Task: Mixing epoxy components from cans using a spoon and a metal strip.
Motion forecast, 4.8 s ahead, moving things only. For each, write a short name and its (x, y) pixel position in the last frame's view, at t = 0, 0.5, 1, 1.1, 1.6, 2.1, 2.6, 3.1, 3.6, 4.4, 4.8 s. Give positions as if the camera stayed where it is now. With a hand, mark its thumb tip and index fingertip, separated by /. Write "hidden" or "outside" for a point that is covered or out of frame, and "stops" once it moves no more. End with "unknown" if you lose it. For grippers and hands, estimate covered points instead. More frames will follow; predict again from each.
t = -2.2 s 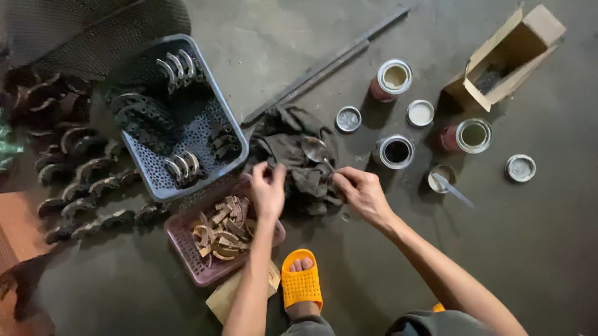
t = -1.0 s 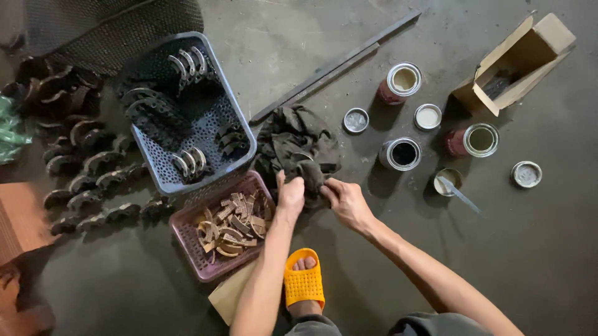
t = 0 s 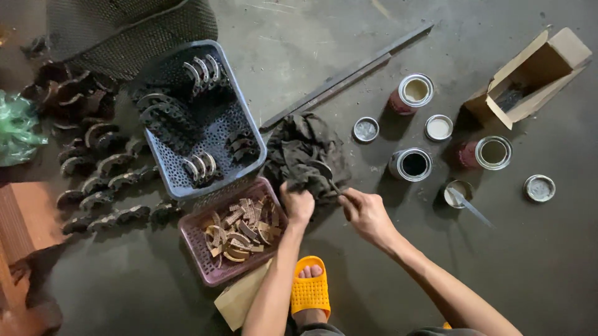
metal spoon: (335, 189) (347, 191) (350, 177) (345, 177) (343, 192) (340, 207) (346, 182) (348, 176) (349, 169) (348, 186) (347, 194)
left hand: (304, 185)/(308, 179) (318, 181)/(321, 187) (295, 182)/(293, 182) (323, 188)/(331, 191) (298, 166)/(302, 168) (281, 158)/(285, 148) (324, 167)/(326, 170) (331, 159)/(336, 163) (325, 160)/(330, 159) (325, 155)/(326, 154) (298, 156)/(296, 150)
right hand: (341, 200)/(345, 213) (368, 202)/(365, 206) (363, 194)/(363, 200) (353, 190)/(351, 199) (348, 193)/(348, 201) (345, 218)/(354, 229) (352, 190)/(354, 202) (345, 183)/(343, 193) (358, 178)/(355, 189) (339, 184)/(341, 186) (352, 201)/(356, 208)

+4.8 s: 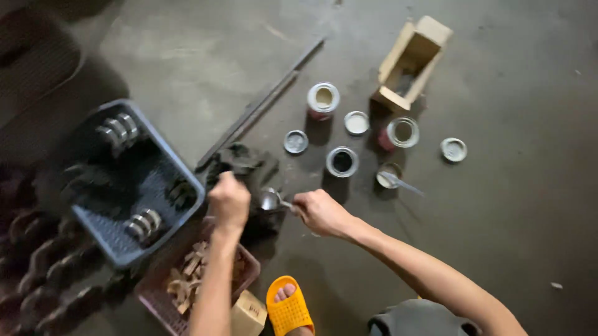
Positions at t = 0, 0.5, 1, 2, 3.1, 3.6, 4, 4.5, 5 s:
metal spoon: (288, 204) (402, 169) (343, 163) (311, 189) (525, 175) (464, 211) (439, 216) (429, 212) (491, 196)
dark cloth rag: (246, 187) (251, 176) stops
light blue can: (341, 162) (341, 162) (341, 162) (341, 162) (341, 162) (341, 162) (341, 162) (341, 162) (346, 174)
red-topped can lid with gray underside: (453, 149) (453, 149) (447, 146) (402, 126) (403, 134) stops
red-topped can lid with white underside: (356, 122) (356, 122) (356, 122) (356, 122) (356, 122) (356, 118) (328, 91) (330, 89) (340, 100)
left hand: (235, 182)/(231, 177) (301, 185)/(305, 169) (352, 163)/(364, 175) (320, 189)/(333, 197) (317, 136)/(318, 128) (363, 133)/(357, 129) (329, 112)/(317, 90) (341, 127)/(329, 94) (361, 196)/(326, 163)
right hand: (294, 210)/(300, 214) (410, 189)/(402, 172) (441, 144)/(466, 129) (399, 139)/(404, 126) (595, 168)/(558, 183) (478, 193)/(455, 210) (448, 196)/(429, 215) (435, 192)/(419, 210) (525, 186)/(484, 188)

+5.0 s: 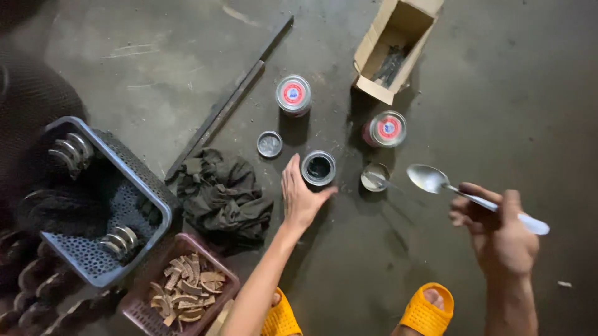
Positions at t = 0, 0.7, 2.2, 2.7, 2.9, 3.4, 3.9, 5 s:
metal spoon: (475, 199) (460, 221) (346, 262) (341, 249) (339, 253) (331, 242) (355, 237) (363, 238)
light blue can: (318, 169) (308, 243) (325, 234) (323, 230) (325, 230) (321, 219) (315, 219) (322, 216)
left hand: (336, 191)/(296, 157) (323, 225)/(303, 219) (336, 246)/(320, 197) (321, 226)/(320, 196) (319, 226)/(323, 196) (320, 226)/(317, 187) (315, 211)/(311, 188) (326, 198)/(309, 184)
right hand: (514, 191)/(468, 189) (456, 230)/(455, 208) (360, 288)/(349, 281) (340, 275)/(343, 268) (344, 268)/(338, 268) (337, 260)/(330, 257) (344, 240)/(341, 239) (353, 228)/(343, 227)

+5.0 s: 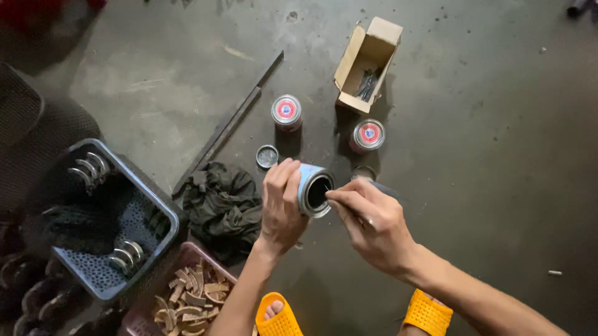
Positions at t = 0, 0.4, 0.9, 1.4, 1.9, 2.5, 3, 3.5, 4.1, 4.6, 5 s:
metal spoon: (344, 204) (326, 203) (349, 197) (331, 191) (330, 199) (326, 195) (340, 203) (331, 199) (339, 195) (328, 209) (339, 203)
light blue can: (309, 189) (319, 190) (312, 185) (306, 173) (306, 178) (307, 179) (305, 186) (307, 187) (303, 187) (317, 218) (312, 210)
left hand: (315, 186)/(299, 168) (332, 202)/(320, 164) (317, 179)/(309, 160) (322, 182)/(286, 149) (333, 194)/(296, 152) (329, 193)/(301, 152) (325, 198)/(296, 162) (321, 195)/(299, 160) (301, 210)/(299, 152) (298, 240)/(328, 197) (296, 231)/(328, 187)
right hand: (335, 196)/(327, 197) (331, 218)/(326, 214) (334, 187)/(331, 192) (330, 190)/(320, 186) (324, 192)/(315, 197) (333, 202)/(319, 205) (330, 201)/(328, 206) (331, 198)/(319, 202) (341, 193)/(330, 203) (355, 231)/(352, 225) (340, 213)/(337, 210)

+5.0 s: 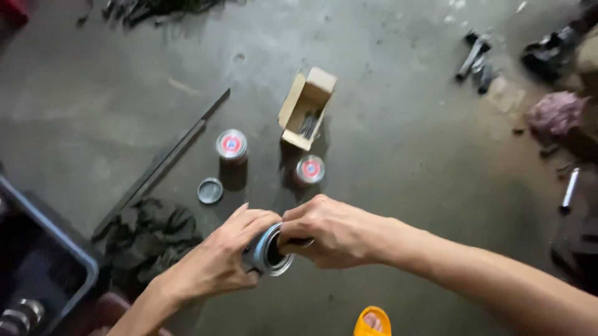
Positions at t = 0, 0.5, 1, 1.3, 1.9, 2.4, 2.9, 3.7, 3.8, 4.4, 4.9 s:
metal spoon: (293, 243) (304, 222) (297, 219) (298, 222) (300, 229) (302, 236) (290, 248) (297, 235) (293, 240) (292, 218) (293, 240)
light blue can: (267, 250) (269, 240) (264, 221) (271, 230) (279, 249) (271, 239) (264, 231) (273, 234) (269, 231) (265, 215) (271, 231)
left hand: (251, 274)/(282, 224) (267, 267)/(272, 221) (270, 238)/(257, 199) (273, 247)/(274, 202) (278, 265)/(292, 219) (274, 238)/(279, 225) (272, 240)/(256, 225) (283, 240)/(277, 215) (281, 235)/(268, 213) (277, 220)/(251, 192) (293, 236)/(267, 214)
right hand: (295, 252)/(291, 250) (293, 235)/(295, 231) (298, 229)/(291, 220) (319, 239)/(313, 231) (318, 233)/(325, 245) (317, 232)/(329, 245) (298, 251)/(301, 269) (307, 239)/(314, 250) (299, 241)/(304, 255) (301, 212)/(311, 231) (298, 241)/(308, 256)

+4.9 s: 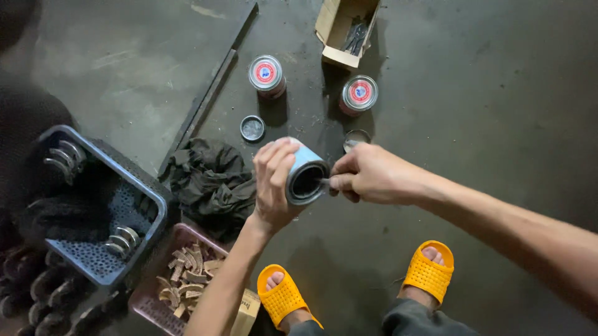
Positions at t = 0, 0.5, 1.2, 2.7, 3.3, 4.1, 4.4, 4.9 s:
metal spoon: (329, 182) (325, 175) (367, 168) hidden (359, 184) (360, 202) (335, 192) hidden
light blue can: (302, 173) (296, 153) (280, 167) (302, 173) (280, 171) (305, 181) (317, 183) (309, 184)
left hand: (328, 178)/(296, 154) (310, 157)/(284, 134) (304, 178)/(259, 149) (327, 189)/(290, 152) (309, 184)/(259, 160) (309, 190)/(303, 167) (315, 194)/(316, 167) (320, 189)/(318, 164)
right hand: (335, 183)/(345, 199) (338, 181)/(334, 192) (389, 184)/(376, 194) (350, 185)/(340, 186) (401, 213)/(392, 218) (403, 226)/(407, 225) (356, 198)/(368, 206) (353, 185)/(361, 193)

